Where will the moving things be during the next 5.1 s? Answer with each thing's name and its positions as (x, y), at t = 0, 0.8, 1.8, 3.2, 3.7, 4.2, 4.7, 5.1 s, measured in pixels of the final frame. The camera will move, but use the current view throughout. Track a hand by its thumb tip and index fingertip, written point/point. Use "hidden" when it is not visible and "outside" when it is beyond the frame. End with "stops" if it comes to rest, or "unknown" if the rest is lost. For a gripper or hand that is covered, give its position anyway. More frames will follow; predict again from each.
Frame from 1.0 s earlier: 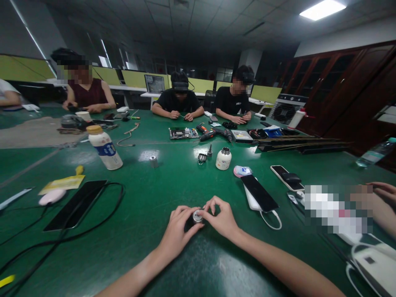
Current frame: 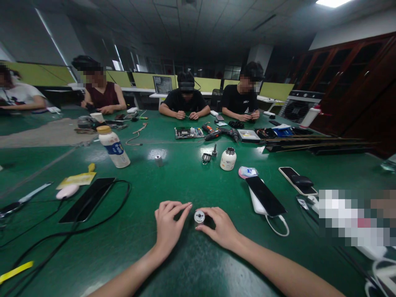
tiny metal screw: (192, 204) hidden hidden hidden hidden hidden hidden (202, 205)
left hand: (191, 210)/(191, 207) (197, 216)/(200, 213) (192, 215)/(199, 210) (196, 213)/(200, 211) (198, 223)/(198, 202) (199, 223)/(203, 209) stops
right hand: (196, 229)/(197, 214) (196, 228)/(196, 212) (197, 227)/(196, 213) (197, 227)/(196, 212) (207, 222)/(205, 202) (202, 214)/(202, 204) (208, 201)/(210, 198) (204, 206)/(206, 202)

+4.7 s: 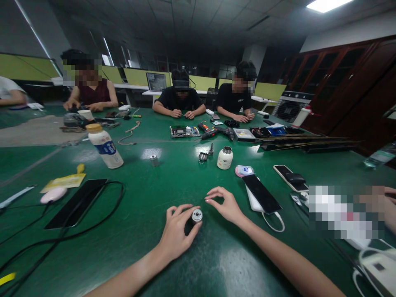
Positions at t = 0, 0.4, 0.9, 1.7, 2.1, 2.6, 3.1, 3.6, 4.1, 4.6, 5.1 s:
tiny metal screw: hidden (201, 205) (200, 204) (199, 208) (199, 210) (203, 203) (207, 197) hidden hidden hidden (206, 199)
right hand: (206, 201)/(208, 198) (202, 206)/(205, 202) (200, 206)/(203, 201) (207, 207)/(208, 202) (199, 211)/(202, 211) (199, 209)/(204, 203) (207, 200)/(210, 200) (200, 213)/(200, 216) (200, 212)/(200, 214) (200, 211)/(202, 206) (206, 199)/(210, 198)

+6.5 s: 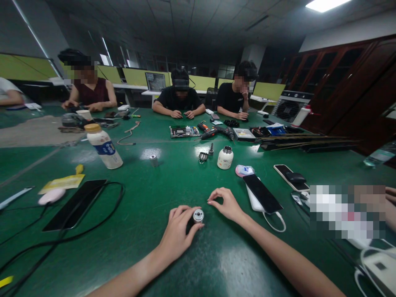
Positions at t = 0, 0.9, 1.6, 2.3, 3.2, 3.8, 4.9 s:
right hand: (208, 200)/(211, 199) (200, 211)/(204, 203) (209, 199)/(212, 201) (197, 210)/(204, 216) (206, 198)/(209, 199) (200, 208)/(202, 212) (199, 212)/(193, 204)

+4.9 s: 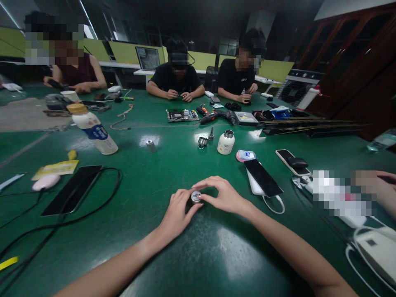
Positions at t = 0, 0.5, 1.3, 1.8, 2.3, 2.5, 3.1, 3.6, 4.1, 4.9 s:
left hand: (200, 204)/(199, 194) (200, 204)/(199, 193) (200, 204)/(201, 193) (200, 205)/(201, 192) (199, 204)/(201, 192) (199, 205)/(201, 192) (199, 204)/(197, 189) (195, 195)/(197, 194) (184, 187)/(184, 186) (200, 197)/(203, 193)
right hand: (199, 196)/(193, 189) (206, 183)/(207, 180) (198, 194)/(200, 196) (198, 194)/(200, 194) (211, 182)/(213, 186) (204, 187)/(209, 193) (204, 193)/(203, 185) (196, 208)/(194, 196) stops

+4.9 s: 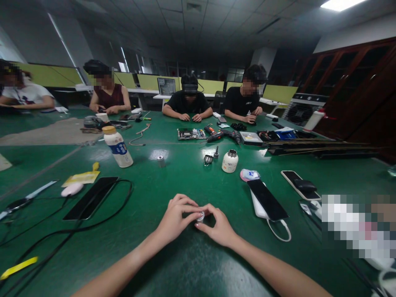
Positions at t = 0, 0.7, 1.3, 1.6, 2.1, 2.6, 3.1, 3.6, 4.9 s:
left hand: (202, 214)/(205, 210) (202, 213)/(205, 201) (188, 202)/(189, 193) (198, 206)/(197, 195) (198, 207)/(197, 194) (192, 198)/(191, 190) (196, 204)/(194, 200) (200, 211)/(201, 205) (187, 202)/(188, 191)

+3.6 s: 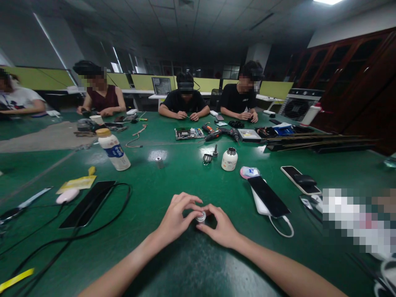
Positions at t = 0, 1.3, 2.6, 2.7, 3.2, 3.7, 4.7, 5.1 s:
left hand: (201, 212)/(202, 205) (188, 203)/(188, 192) (202, 216)/(201, 199) (201, 217)/(201, 198) (194, 200)/(193, 193) (197, 206)/(196, 197) (201, 214)/(202, 191) (201, 212)/(198, 188)

